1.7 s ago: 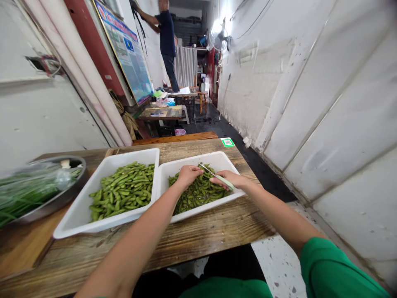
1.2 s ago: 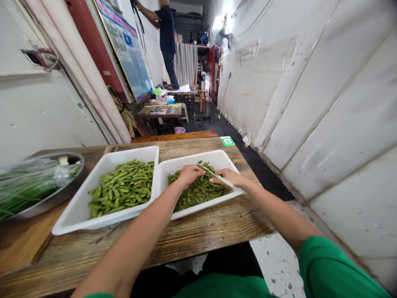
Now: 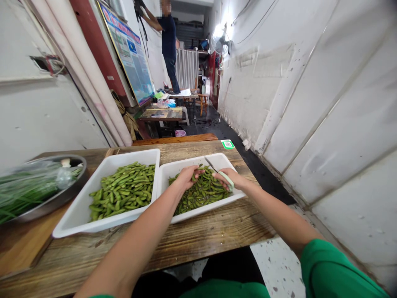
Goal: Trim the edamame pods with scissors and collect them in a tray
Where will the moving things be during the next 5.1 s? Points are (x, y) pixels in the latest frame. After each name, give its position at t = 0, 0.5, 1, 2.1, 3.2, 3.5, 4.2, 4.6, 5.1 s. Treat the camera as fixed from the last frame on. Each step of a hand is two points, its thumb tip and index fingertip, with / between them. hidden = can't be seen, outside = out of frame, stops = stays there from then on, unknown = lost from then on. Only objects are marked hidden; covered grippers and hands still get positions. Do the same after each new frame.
handful of green edamame pods: (197, 173) (196, 172) (206, 178) (195, 169) (131, 151) hidden hidden hidden hidden
left hand: (200, 166)/(199, 168) (199, 166)/(200, 165) (207, 180)/(210, 180) (203, 164)/(200, 166) (141, 154)/(138, 150) (170, 161)/(170, 158) (206, 172)/(204, 176) (203, 171)/(201, 175) (201, 169)/(198, 169)
right hand: (212, 177)/(220, 181) (213, 175)/(221, 178) (213, 175)/(220, 179) (212, 178)/(218, 182) (212, 180)/(221, 184) (215, 169)/(221, 174) unknown

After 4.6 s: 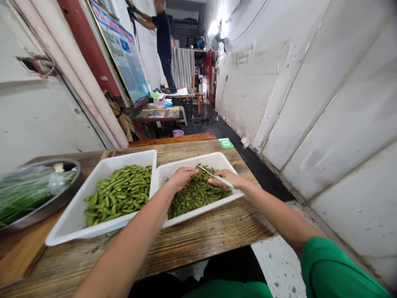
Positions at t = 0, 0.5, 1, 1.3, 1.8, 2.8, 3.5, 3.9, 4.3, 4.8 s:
left hand: (201, 171)/(199, 176) (198, 169)/(196, 169) (204, 172)/(202, 174) (201, 171)/(201, 172) (207, 173)/(206, 174) (201, 169)/(197, 170) (201, 169)/(195, 168) (202, 168)/(197, 168) (198, 169)/(197, 169) (201, 180)/(197, 181)
right hand: (210, 184)/(220, 185) (209, 180)/(216, 182) (210, 184)/(216, 184) (210, 177)/(217, 179) (210, 177)/(217, 179) (209, 181)/(217, 182) (209, 179)/(215, 184) stops

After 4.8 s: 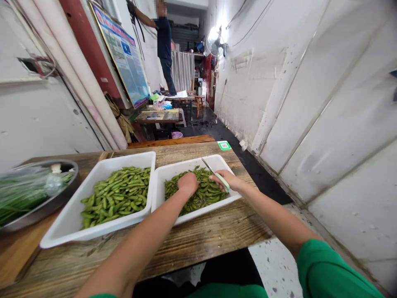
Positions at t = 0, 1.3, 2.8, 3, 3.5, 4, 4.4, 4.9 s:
handful of green edamame pods: (194, 176) (198, 171) (194, 171) (196, 171) (192, 170) (186, 169) (194, 177) (194, 171)
left hand: (200, 182)/(196, 183) (204, 172)/(201, 170) (201, 167)/(198, 171) (201, 168)/(199, 172) (199, 169)/(198, 171) (189, 164)/(190, 163) (196, 179)/(196, 178) (197, 171)/(197, 172)

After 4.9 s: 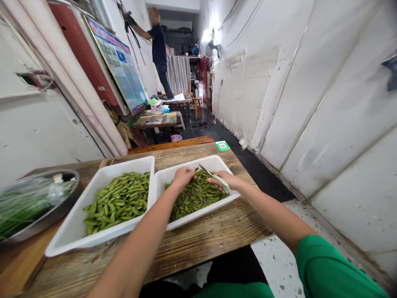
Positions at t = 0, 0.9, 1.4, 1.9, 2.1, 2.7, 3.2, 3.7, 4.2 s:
handful of green edamame pods: (193, 173) (197, 173) (193, 173) (192, 175) (194, 175) (195, 176) (203, 184) (197, 174) (194, 174)
left hand: (196, 173)/(196, 174) (202, 175)/(200, 172) (199, 172)/(196, 171) (197, 168)/(196, 172) (199, 169)/(198, 170) (201, 176)/(199, 177) (208, 187)/(206, 187) (202, 176)/(201, 177) (201, 173)/(199, 174)

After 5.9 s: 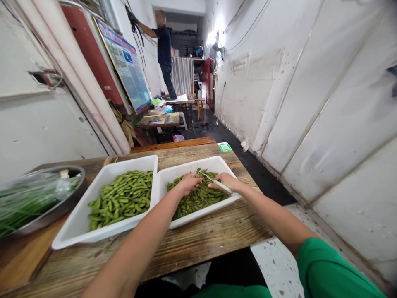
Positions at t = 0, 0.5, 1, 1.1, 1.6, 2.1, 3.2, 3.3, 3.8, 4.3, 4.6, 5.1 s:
scissors with pale green handles: (215, 181) (217, 177) (224, 167) (222, 166) (216, 172) (214, 178) (213, 180) (213, 180) (219, 170) (218, 173) (216, 178) (214, 184)
handful of green edamame pods: (198, 176) (123, 173) hidden hidden hidden hidden hidden hidden hidden hidden hidden hidden
handful of green edamame pods: hidden hidden (216, 183) (215, 183) (195, 176) (195, 175) (191, 177) (192, 177) (199, 173) (198, 175) (191, 177) (194, 181)
left hand: (207, 179)/(203, 181) (133, 174)/(121, 168) (220, 189)/(220, 189) (218, 189)/(217, 188) (202, 177)/(204, 174) (200, 172)/(201, 172) (197, 174)/(195, 174) (197, 174)/(196, 175) (202, 175)/(202, 177) (204, 178)/(203, 178) (199, 176)/(198, 177) (202, 182)/(200, 181)
right hand: (209, 188)/(217, 189) (210, 182)/(217, 184) (216, 169)/(218, 171) (215, 169)/(217, 171) (210, 177)/(213, 178) (208, 183)/(216, 185) (207, 183)/(214, 189) (208, 184)/(216, 189) (211, 173)/(218, 177) (210, 177)/(218, 179) (209, 182)/(217, 185) (209, 192)/(219, 192)

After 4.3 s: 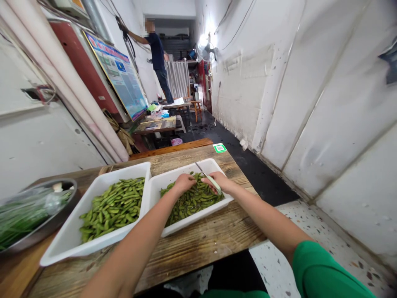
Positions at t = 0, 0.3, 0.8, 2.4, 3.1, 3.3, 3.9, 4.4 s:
scissors with pale green handles: (208, 177) (206, 183) (205, 189) (211, 172) (213, 169) (213, 169) (204, 183) (203, 185)
handful of green edamame pods: (191, 180) (182, 183) (185, 187) hidden hidden hidden hidden hidden
handful of green edamame pods: hidden hidden hidden hidden (206, 183) (205, 185) (185, 183) (186, 182)
left hand: (197, 183)/(196, 183) (190, 181)/(190, 182) (194, 187)/(192, 186) (137, 179)/(138, 176) (208, 193)/(210, 189) (207, 196)/(211, 195) (192, 180)/(192, 183) (192, 179)/(192, 183)
right hand: (200, 181)/(209, 184) (198, 188)/(208, 190) (200, 197)/(211, 196) (202, 174)/(210, 179) (205, 171)/(211, 175) (205, 172)/(210, 175) (198, 187)/(208, 190) (197, 192)/(208, 192)

